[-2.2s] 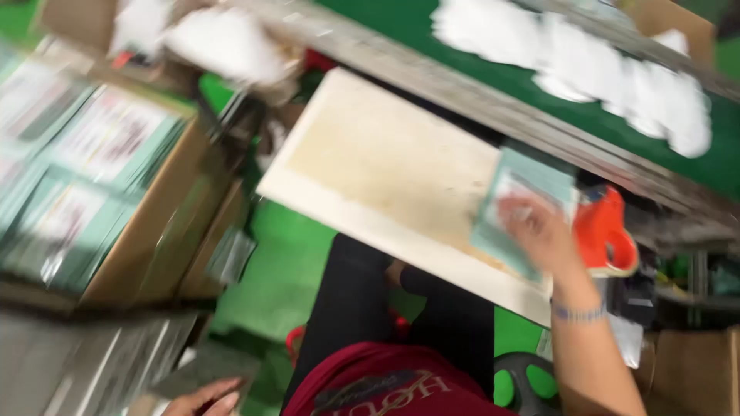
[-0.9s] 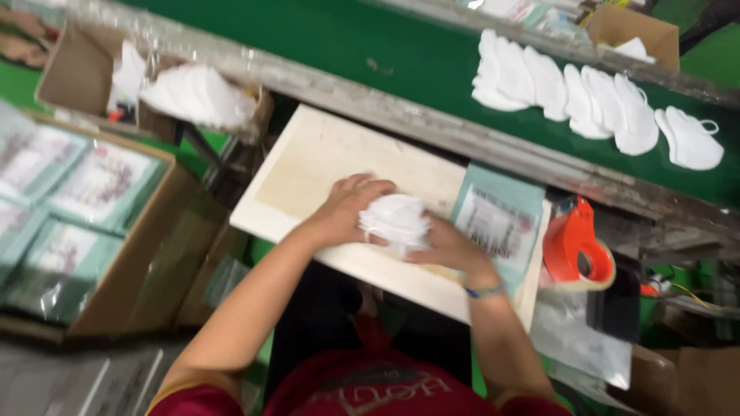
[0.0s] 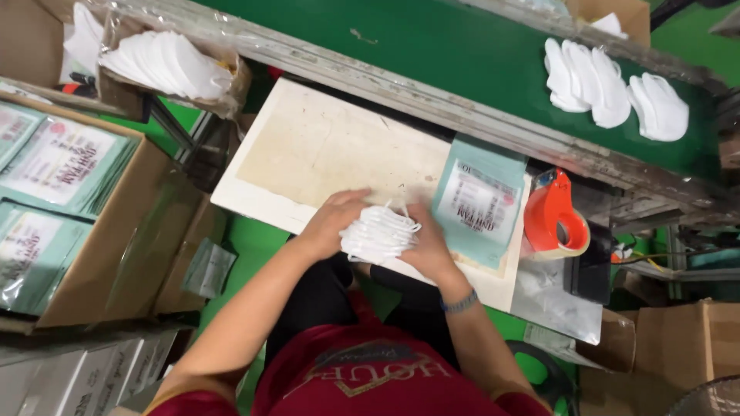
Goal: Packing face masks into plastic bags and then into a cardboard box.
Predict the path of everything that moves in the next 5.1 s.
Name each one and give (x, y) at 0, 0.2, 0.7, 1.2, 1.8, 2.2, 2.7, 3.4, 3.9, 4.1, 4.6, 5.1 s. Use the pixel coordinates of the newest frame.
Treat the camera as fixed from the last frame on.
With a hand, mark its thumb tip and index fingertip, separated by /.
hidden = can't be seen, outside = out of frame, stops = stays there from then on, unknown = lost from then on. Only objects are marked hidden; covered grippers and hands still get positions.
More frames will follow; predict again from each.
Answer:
stack of white face masks: (379, 233) (387, 227) (376, 297) (440, 310) (439, 313) (437, 296) (407, 231) (419, 272) (429, 310) (412, 296) (370, 214) (334, 143)
teal printed zip bag: (479, 203) (479, 203) (479, 203) (479, 203) (483, 199) (483, 218) (486, 228) (423, 290) (432, 296) (415, 285) (341, 136) (341, 136)
stack of white face masks: hidden hidden hidden hidden hidden hidden hidden hidden hidden (495, 58) (495, 58) (491, 89)
left hand: (363, 226)/(373, 206) (371, 230)/(375, 207) (361, 287)/(385, 262) (419, 305)/(424, 289) (424, 309)/(429, 287) (424, 294)/(423, 279) (422, 235)/(424, 221) (410, 300)/(409, 298) (424, 281)/(415, 274) (399, 260)/(398, 252) (457, 77)/(426, 66) (495, 99)/(474, 61)
right hand: (388, 245)/(424, 185) (381, 239)/(392, 211) (470, 248)/(470, 230) (469, 252)/(471, 243) (479, 245)/(479, 236) (471, 238)/(462, 230) (421, 248)/(432, 212) (434, 290)/(427, 271) (441, 276)/(438, 273) (446, 264)/(441, 260) (525, 92)/(541, 88) (537, 102)/(549, 98)

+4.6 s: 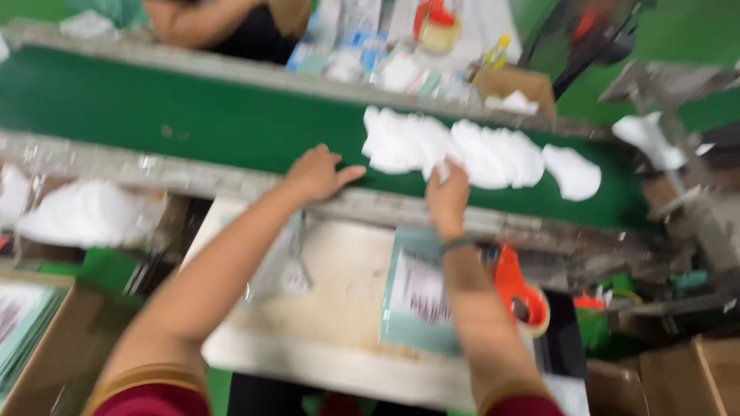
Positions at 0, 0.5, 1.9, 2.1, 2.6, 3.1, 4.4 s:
stack of white face masks: (289, 335) (243, 262) stops
stack of white face masks: (407, 141) (404, 170) (367, 332) (344, 380) (386, 409) (389, 411) hidden
teal printed zip bag: (422, 291) (422, 291) (422, 291) (422, 291) (422, 291) (406, 285) outside
left hand: (362, 172)/(336, 162) (406, 182)/(381, 150) (326, 397)/(325, 319) (324, 403)/(328, 368) (373, 414)/(389, 377) (378, 414)/(379, 386) outside
right hand: (434, 169)/(448, 162) (445, 177)/(458, 170) (353, 358)/(354, 334) (355, 409)/(351, 350) (408, 346)/(408, 334) (413, 326)/(408, 311) outside/(357, 376)

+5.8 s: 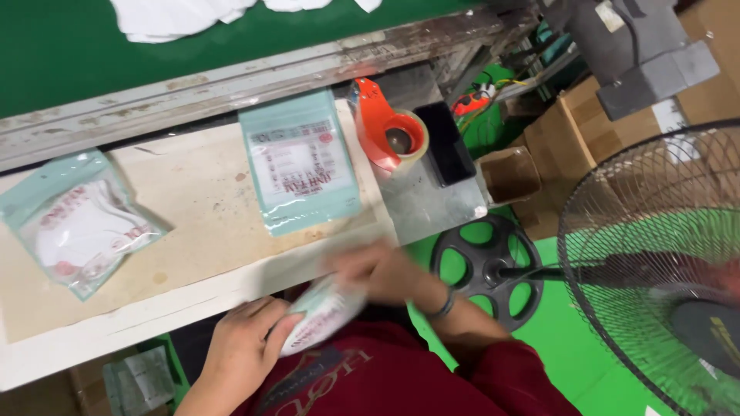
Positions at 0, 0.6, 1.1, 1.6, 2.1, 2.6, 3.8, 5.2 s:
black smartphone: (445, 143) (446, 133) (434, 160) (434, 160) (434, 160) (434, 160) (273, 246) hidden
stack of white face masks: (320, 320) hidden hidden (284, 347) (293, 318) (213, 277) (100, 220) (100, 220)
teal printed zip bag: (320, 312) (305, 301) (301, 295) (280, 341) (286, 307) (205, 258) (94, 210) (94, 210)
left hand: (294, 320)/(285, 315) (282, 326)/(274, 320) (284, 319)/(273, 316) (255, 332)/(249, 322) (214, 322)/(204, 320) (208, 277)/(166, 252) (198, 302)/(206, 274) (251, 6)/outside
right hand: (343, 285)/(337, 275) (413, 138)/(483, 115) (340, 302)/(315, 232) (315, 301)/(308, 293) (338, 240)/(336, 228) (329, 212)/(322, 183) (347, 190)/(344, 172) (257, 9)/(265, 24)

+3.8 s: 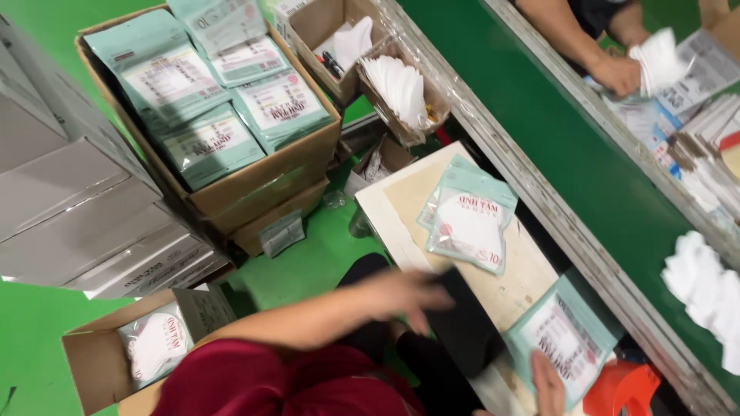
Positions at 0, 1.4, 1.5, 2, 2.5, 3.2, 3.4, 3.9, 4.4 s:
orange tape dispenser: (622, 391) (622, 391) (622, 391) outside outside stops
black smartphone: (462, 321) hidden hidden hidden (286, 93) stops
stack of white face masks: hidden (665, 233) (653, 218) (490, 300) (492, 322) (476, 338) (504, 363) (460, 329) (451, 391)
left hand: (441, 296)/(442, 283) (650, 245)/(639, 206) (649, 230)/(639, 197) (474, 300)/(484, 277) (469, 333)/(501, 297) (462, 340)/(487, 324) (472, 358)/(499, 323) (457, 322)/(470, 306) (446, 383)/(476, 382)
right hand: (527, 372)/(539, 361) (665, 259)/(647, 262) (674, 273)/(654, 277) outside (473, 351)/(497, 326) (473, 340)/(483, 325) (498, 334)/(511, 319) (540, 371)/(552, 356) (523, 365)/(527, 366)

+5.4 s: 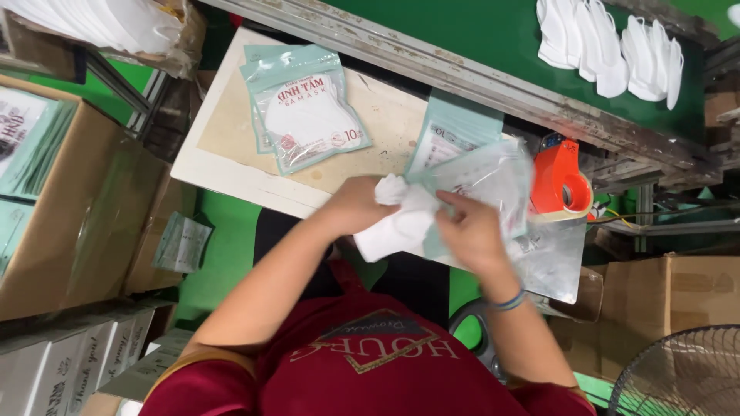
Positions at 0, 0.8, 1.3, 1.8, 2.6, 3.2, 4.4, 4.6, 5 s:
teal printed zip bag: (265, 83) (265, 83) (265, 83) (265, 83) (265, 83) hidden (135, 385) hidden hidden
stack of white face masks: (395, 220) (423, 211) (421, 275) (408, 267) (381, 225) (295, 105) outside outside outside
teal printed zip bag: (476, 194) (411, 216) (421, 264) (415, 260) (380, 215) (294, 95) outside outside (144, 409)
left hand: (399, 209)/(396, 194) (405, 223)/(418, 212) (416, 249)/(415, 222) (394, 272)/(392, 251) (345, 193)/(336, 190) (279, 98)/(199, 67) outside outside (134, 400)/(97, 396)
right hand: (440, 217)/(436, 202) (410, 247)/(411, 210) (429, 253)/(429, 247) (424, 252)/(423, 247) (428, 195)/(427, 196) (308, 88)/(323, 84) (272, 256)/(237, 229) (267, 250)/(242, 242) (296, 244)/(279, 233)

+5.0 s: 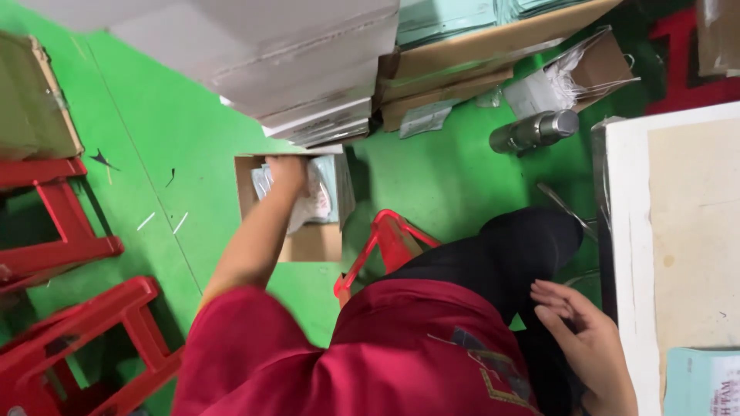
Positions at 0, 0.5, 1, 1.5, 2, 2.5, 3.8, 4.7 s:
stack of white face masks: (289, 199) (290, 181) hidden hidden hidden hidden hidden hidden
stack of white face masks: hidden hidden outside outside outside (689, 352) outside outside
left hand: (303, 181)/(297, 153) (299, 198)/(294, 177) (467, 217)/(501, 187) outside outside (628, 325)/(696, 314) (642, 389)/outside (559, 413)/(583, 399)
right hand: (540, 311)/(538, 284) (529, 322)/(530, 291) outside outside outside (642, 364)/(674, 338) (616, 376)/(656, 374) outside

